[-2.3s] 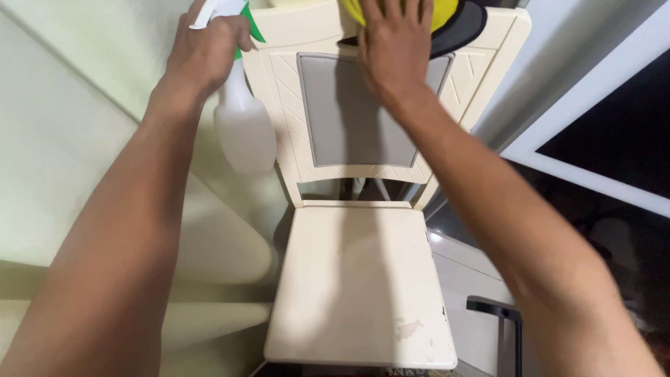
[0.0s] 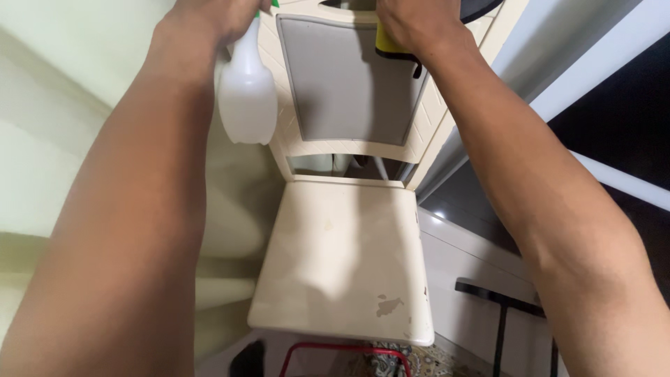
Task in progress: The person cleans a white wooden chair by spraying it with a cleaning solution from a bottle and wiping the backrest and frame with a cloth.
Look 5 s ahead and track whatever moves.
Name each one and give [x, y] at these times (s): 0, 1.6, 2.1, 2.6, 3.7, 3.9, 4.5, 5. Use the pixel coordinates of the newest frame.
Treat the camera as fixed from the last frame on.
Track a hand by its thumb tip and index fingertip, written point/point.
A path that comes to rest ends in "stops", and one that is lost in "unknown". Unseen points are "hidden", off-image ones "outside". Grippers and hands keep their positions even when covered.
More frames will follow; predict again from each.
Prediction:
white spray bottle with green trigger: [247, 69] [257, 61] [272, 63] [284, 64] [351, 47] [372, 52] [379, 60] [411, 69]
yellow and dark grey cleaning cloth: hidden [412, 6] [337, 6] outside hidden hidden hidden [302, 13]

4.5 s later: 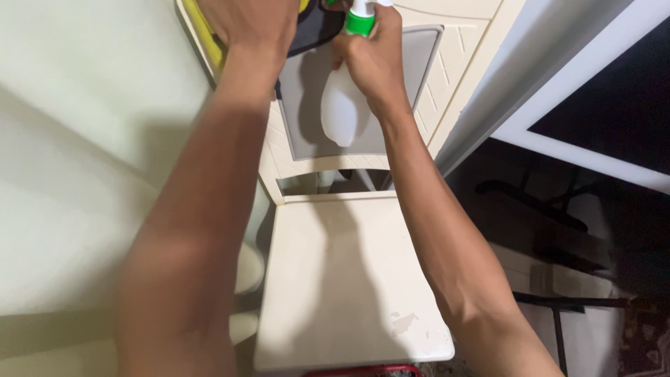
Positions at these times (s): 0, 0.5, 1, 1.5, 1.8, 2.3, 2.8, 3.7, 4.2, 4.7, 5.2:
white spray bottle with green trigger: [350, 73] [382, 81] [363, 99] [365, 94] [364, 100] [356, 114] [363, 114] [354, 124] [358, 121] [355, 130] [368, 125]
yellow and dark grey cleaning cloth: hidden [266, 32] [256, 109] [245, 36] [260, 55] [273, 119] [249, 58] [267, 134] [257, 72] [276, 137] [248, 59]
right hand: [340, 43]/[337, 10] [368, 52]/[363, 18] [348, 81]/[336, 41] [347, 76]/[339, 15] [346, 86]/[334, 27] [340, 102]/[317, 67] [344, 101]/[322, 60] [336, 109]/[315, 65] [340, 106]/[320, 61] [336, 115]/[317, 78] [347, 108]/[327, 68]

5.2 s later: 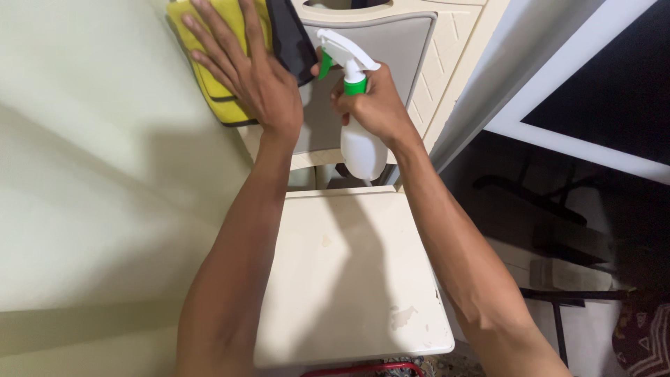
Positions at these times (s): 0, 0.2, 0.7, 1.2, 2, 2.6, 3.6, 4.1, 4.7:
white spray bottle with green trigger: [361, 119] [365, 113] [345, 112] [375, 106] [383, 123] [393, 121] [391, 118] [388, 122] [386, 127]
yellow and dark grey cleaning cloth: [239, 54] [244, 61] [258, 90] [264, 40] [285, 121] [280, 57] [283, 39] [291, 92] [296, 69]
left hand: [255, 61]/[244, 1] [256, 64]/[242, 10] [267, 107]/[253, 44] [276, 54]/outside [296, 130]/[289, 93] [294, 63]/[281, 17] [297, 40]/outside [306, 98]/[299, 58] [305, 83]/[309, 23]
right hand: [339, 102]/[318, 62] [346, 96]/[323, 51] [325, 92]/[306, 64] [357, 85]/[340, 44] [364, 108]/[343, 77] [375, 108]/[354, 67] [373, 103]/[355, 69] [370, 108]/[354, 72] [366, 113]/[348, 76]

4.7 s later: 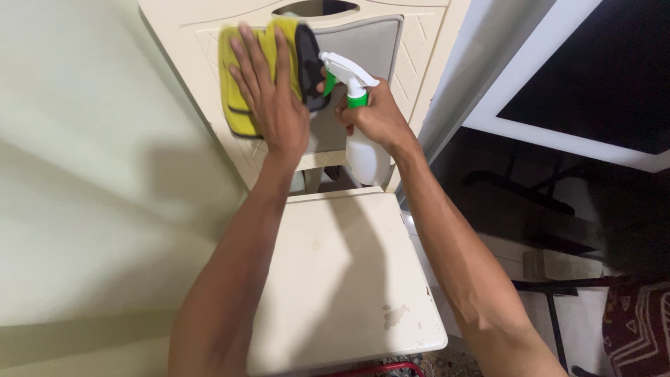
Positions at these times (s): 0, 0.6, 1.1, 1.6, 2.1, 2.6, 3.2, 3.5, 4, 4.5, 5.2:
white spray bottle with green trigger: [363, 130] [363, 134] [372, 130] [381, 127] [377, 129] [384, 117] [401, 127] [410, 116] [411, 140] [425, 131] [437, 113]
yellow and dark grey cleaning cloth: [271, 75] [276, 106] [280, 116] [278, 76] [286, 110] [302, 76] [307, 103] [325, 65] [323, 115] [347, 70] [351, 91]
left hand: [281, 90]/[280, 30] [293, 116]/[291, 71] [287, 126]/[292, 84] [296, 90]/[296, 54] [300, 121]/[298, 83] [325, 87]/[324, 44] [327, 111]/[328, 73] [345, 73]/[349, 30] [338, 127]/[347, 93] [368, 84]/[377, 44] [366, 102]/[383, 66]
right hand: [343, 117]/[322, 81] [343, 118]/[325, 82] [351, 117]/[332, 82] [365, 114]/[346, 78] [357, 117]/[341, 79] [369, 100]/[366, 53] [382, 116]/[365, 75] [399, 103]/[393, 55] [389, 127]/[374, 94] [407, 119]/[396, 78] [420, 100]/[411, 52]

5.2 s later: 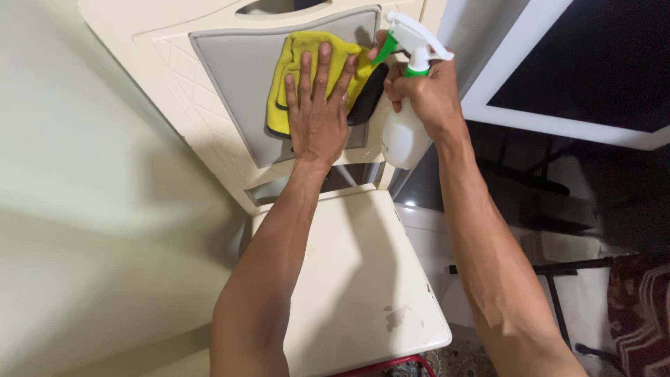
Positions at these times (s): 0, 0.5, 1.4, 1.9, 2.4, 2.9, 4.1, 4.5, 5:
white spray bottle with green trigger: [409, 103] [406, 114] [413, 122] [419, 113] [418, 113] [417, 119] [427, 122] [436, 116] [429, 126]
yellow and dark grey cleaning cloth: [322, 86] [301, 132] [333, 91] [339, 79] [341, 72] [344, 129] [343, 94] [360, 49] [349, 101]
left hand: [340, 96]/[353, 57] [313, 143]/[328, 113] [339, 108]/[367, 70] [354, 100]/[363, 50] [358, 91]/[379, 44] [353, 147]/[372, 109] [359, 117]/[376, 66] [388, 65]/[400, 4] [357, 123]/[388, 79]
right hand: [391, 90]/[377, 41] [390, 100]/[371, 57] [398, 103]/[388, 79] [409, 91]/[402, 51] [411, 89]/[402, 53] [408, 97]/[396, 61] [411, 104]/[395, 74] [420, 96]/[410, 61] [414, 106]/[400, 77]

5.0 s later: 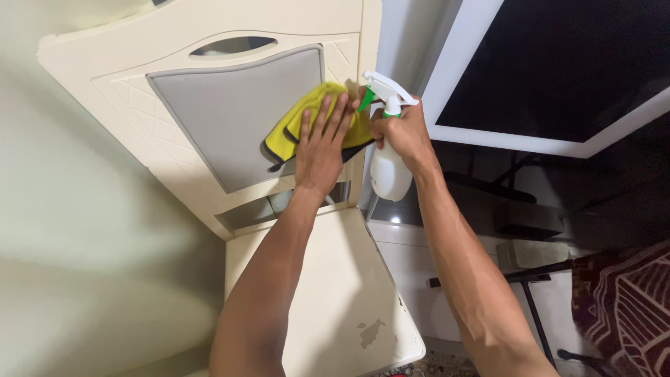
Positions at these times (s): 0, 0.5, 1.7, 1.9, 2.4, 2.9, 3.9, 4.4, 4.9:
white spray bottle with green trigger: [390, 143] [398, 144] [401, 149] [403, 145] [400, 153] [403, 158] [407, 150] [415, 138] [422, 144]
yellow and dark grey cleaning cloth: [318, 124] [318, 92] [322, 105] [322, 85] [316, 118] [324, 134] [326, 137] [341, 70] [336, 128]
left hand: [328, 143]/[352, 102] [343, 104]/[343, 56] [349, 120]/[355, 75] [363, 99]/[353, 51] [332, 135]/[349, 90] [339, 148]/[353, 109] [343, 150]/[355, 114] [375, 76]/[360, 30] [362, 142]/[372, 111]
right hand: [375, 126]/[361, 100] [383, 128]/[367, 99] [385, 135]/[372, 116] [387, 131]/[375, 108] [384, 138]/[370, 117] [384, 144]/[371, 123] [391, 137]/[374, 110] [402, 125]/[392, 89] [402, 129]/[388, 99]

